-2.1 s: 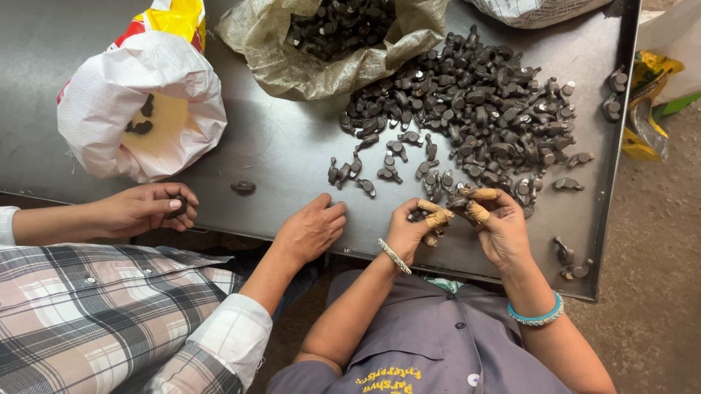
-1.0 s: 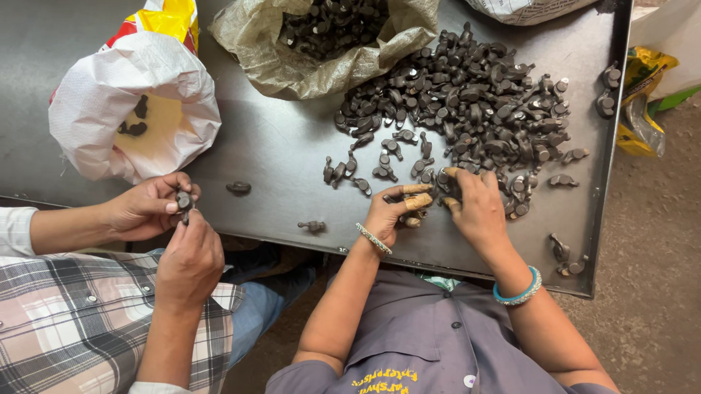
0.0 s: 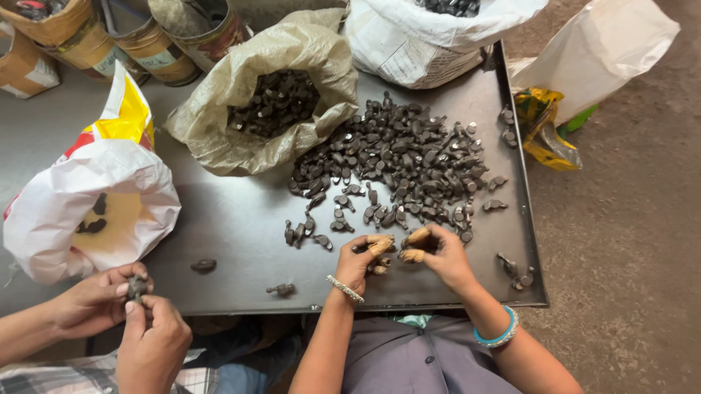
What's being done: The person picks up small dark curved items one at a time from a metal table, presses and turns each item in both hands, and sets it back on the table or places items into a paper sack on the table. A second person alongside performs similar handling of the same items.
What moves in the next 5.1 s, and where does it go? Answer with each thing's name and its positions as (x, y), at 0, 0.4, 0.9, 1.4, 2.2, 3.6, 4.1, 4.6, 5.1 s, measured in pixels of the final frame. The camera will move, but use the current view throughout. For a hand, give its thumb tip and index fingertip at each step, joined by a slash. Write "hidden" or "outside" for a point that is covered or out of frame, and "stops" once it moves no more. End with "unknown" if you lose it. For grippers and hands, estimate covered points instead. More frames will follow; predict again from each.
handful of dark curved metal parts: (376, 260) (381, 257) (382, 263) (387, 271) (368, 261) (372, 256) (362, 243) (302, 231) (234, 223)
left hand: (383, 243)/(386, 238) (378, 237)/(389, 241) (385, 244)/(388, 247) (387, 248)/(395, 253) (365, 239)/(373, 242) (352, 223)/(376, 230) (351, 225)/(361, 225) (282, 215)/(290, 216) (212, 211)/(185, 216)
right hand: (408, 253)/(410, 240) (415, 246)/(415, 230) (416, 242)/(416, 227) (422, 236)/(415, 238) (400, 239)/(395, 234) (379, 241)/(376, 230) (385, 230)/(388, 222) (376, 253)/(363, 216) (378, 247)/(365, 214)

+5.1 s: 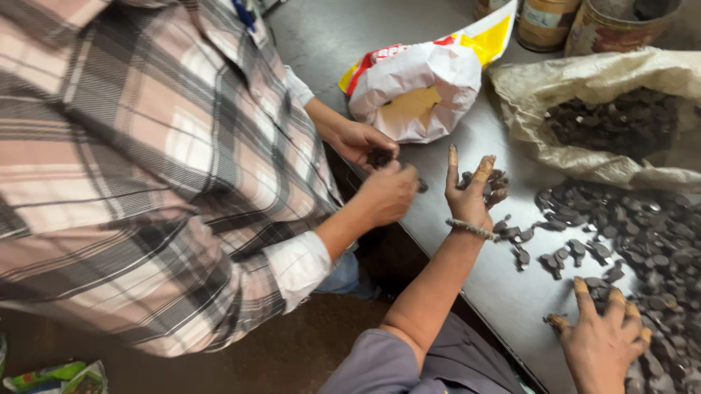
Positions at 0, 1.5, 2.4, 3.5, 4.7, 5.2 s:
handful of dark curved metal parts: (485, 185) (640, 147) hidden hidden hidden hidden
handful of dark curved metal parts: hidden hidden (531, 287) (558, 312) (555, 305) (551, 321)
dark curved metal part: hidden hidden (573, 327) (583, 312) (603, 326) (586, 332)
left hand: (488, 162)/(457, 148) (645, 101)/(642, 105) (552, 297)/(555, 287) (570, 300)/(578, 301) (581, 322)/(584, 310) (562, 312)/(567, 310)
right hand: (554, 322)/(579, 287) (556, 325)/(581, 286) (552, 332)/(582, 314) (592, 334)/(616, 319) (598, 345)/(626, 328) (598, 352)/(618, 335)

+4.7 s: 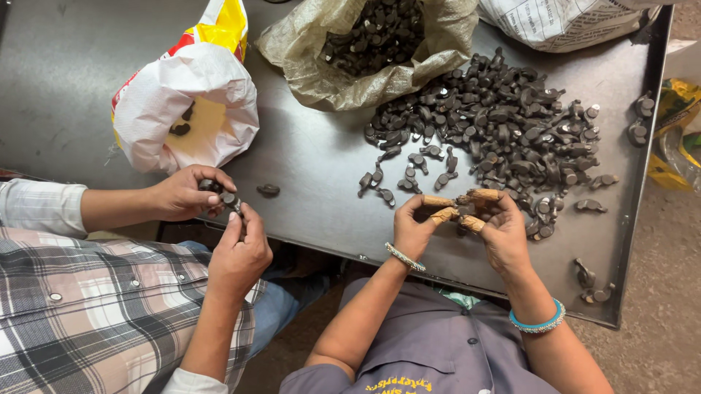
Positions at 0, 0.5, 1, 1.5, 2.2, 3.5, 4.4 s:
handful of dark curved metal parts: (427, 213) (436, 224) (439, 228) (439, 227) (439, 227) (432, 205) (384, 197)
dark curved metal part: (464, 205) (458, 217) (458, 215) (461, 215) (463, 226) hidden hidden
left hand: (449, 213)/(447, 203) (437, 212)/(440, 207) (439, 208)/(440, 212) (441, 206)/(439, 213) (446, 209)/(445, 211) (410, 179)/(440, 183) (408, 188)/(397, 176)
right hand: (470, 221)/(478, 195) (472, 227)/(476, 205) (471, 226)/(473, 207) (471, 226)/(473, 208) (472, 225)/(469, 217) (441, 208)/(450, 207) (445, 203)/(456, 182)

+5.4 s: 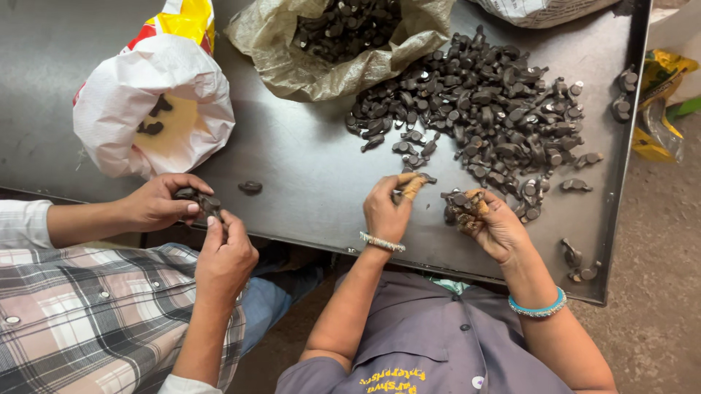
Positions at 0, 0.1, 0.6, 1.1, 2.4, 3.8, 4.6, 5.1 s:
handful of dark curved metal parts: (399, 196) (409, 204) (427, 222) (429, 219) (433, 222) (422, 216) (429, 223) (428, 223)
left hand: (420, 187)/(414, 176) (432, 195)/(433, 186) (429, 201)/(432, 202) (437, 201)/(435, 204) (424, 187)/(440, 207) (429, 196)/(430, 200) (432, 194)/(439, 207) (433, 202)/(440, 205)
right hand: (474, 198)/(467, 194) (473, 199)/(465, 196) (471, 215)/(471, 203) (468, 215)/(471, 199) (465, 207)/(457, 204) (449, 217)/(463, 195) (470, 198)/(463, 193) (468, 199)/(459, 192)

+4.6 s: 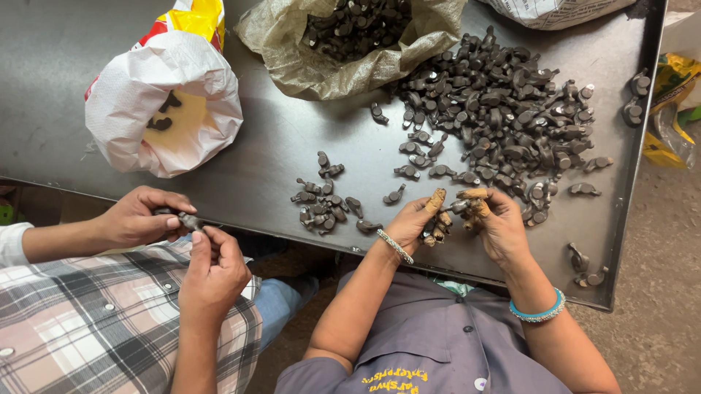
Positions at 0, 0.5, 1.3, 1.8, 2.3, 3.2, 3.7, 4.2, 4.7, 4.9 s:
handful of dark curved metal parts: (436, 224) (435, 225) (301, 138) (215, 102) (410, 196) (426, 212) (433, 223) (434, 228) (425, 217) (397, 205)
dark curved metal part: hidden hidden (430, 169) (444, 180) (458, 192) (455, 201) (463, 207) (466, 210) hidden hidden
left hand: (439, 196)/(446, 209) (440, 204)/(447, 206) (272, 117)/(291, 119) (171, 84)/(183, 83) (432, 184)/(429, 173) (446, 212)/(437, 204) (446, 209)/(446, 211) (443, 201)/(449, 218) (427, 189)/(437, 201) (415, 198)/(409, 180)
right hand: (478, 201)/(470, 195) (476, 201)/(467, 194) (440, 179)/(434, 166) (437, 179)/(424, 166) (471, 196)/(478, 182) (475, 217)/(477, 196) (471, 220)/(473, 196) (474, 214)/(470, 202) (463, 203)/(464, 184) (467, 187)/(460, 168)

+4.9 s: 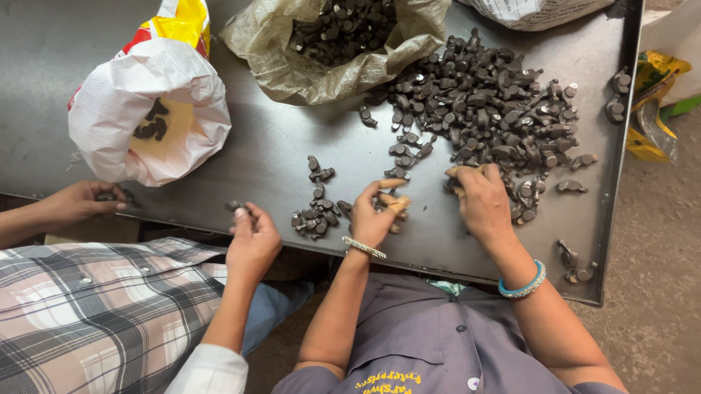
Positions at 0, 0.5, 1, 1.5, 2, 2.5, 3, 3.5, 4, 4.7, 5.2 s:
handful of dark curved metal parts: (389, 209) (391, 208) (413, 210) (426, 217) (391, 205) (408, 204) (412, 203) (415, 203) (407, 200) (428, 214) (370, 95)
dark curved metal part: (451, 185) (437, 199) (457, 206) (453, 217) hidden hidden hidden hidden hidden hidden hidden
dark curved metal part: hidden hidden hidden hidden (448, 193) (462, 195) (470, 208) (432, 176) (431, 177) hidden hidden
left hand: (406, 201)/(400, 184) (407, 204)/(392, 175) (433, 200)/(434, 186) (437, 206)/(442, 203) (376, 180)/(395, 187) (424, 194)/(411, 170) (429, 204)/(421, 181) (412, 180)/(421, 167) (401, 174)/(413, 164) (423, 190)/(432, 188) (365, 175)/(361, 172)
right hand: (458, 189)/(450, 170) (453, 207)/(451, 189) (471, 208)/(471, 196) (468, 207)/(463, 207) (437, 202)/(451, 180) (461, 206)/(474, 182) (478, 216)/(467, 192) (464, 202)/(451, 181) (457, 195)/(457, 177) (448, 209)/(451, 199) (444, 191)/(451, 167)

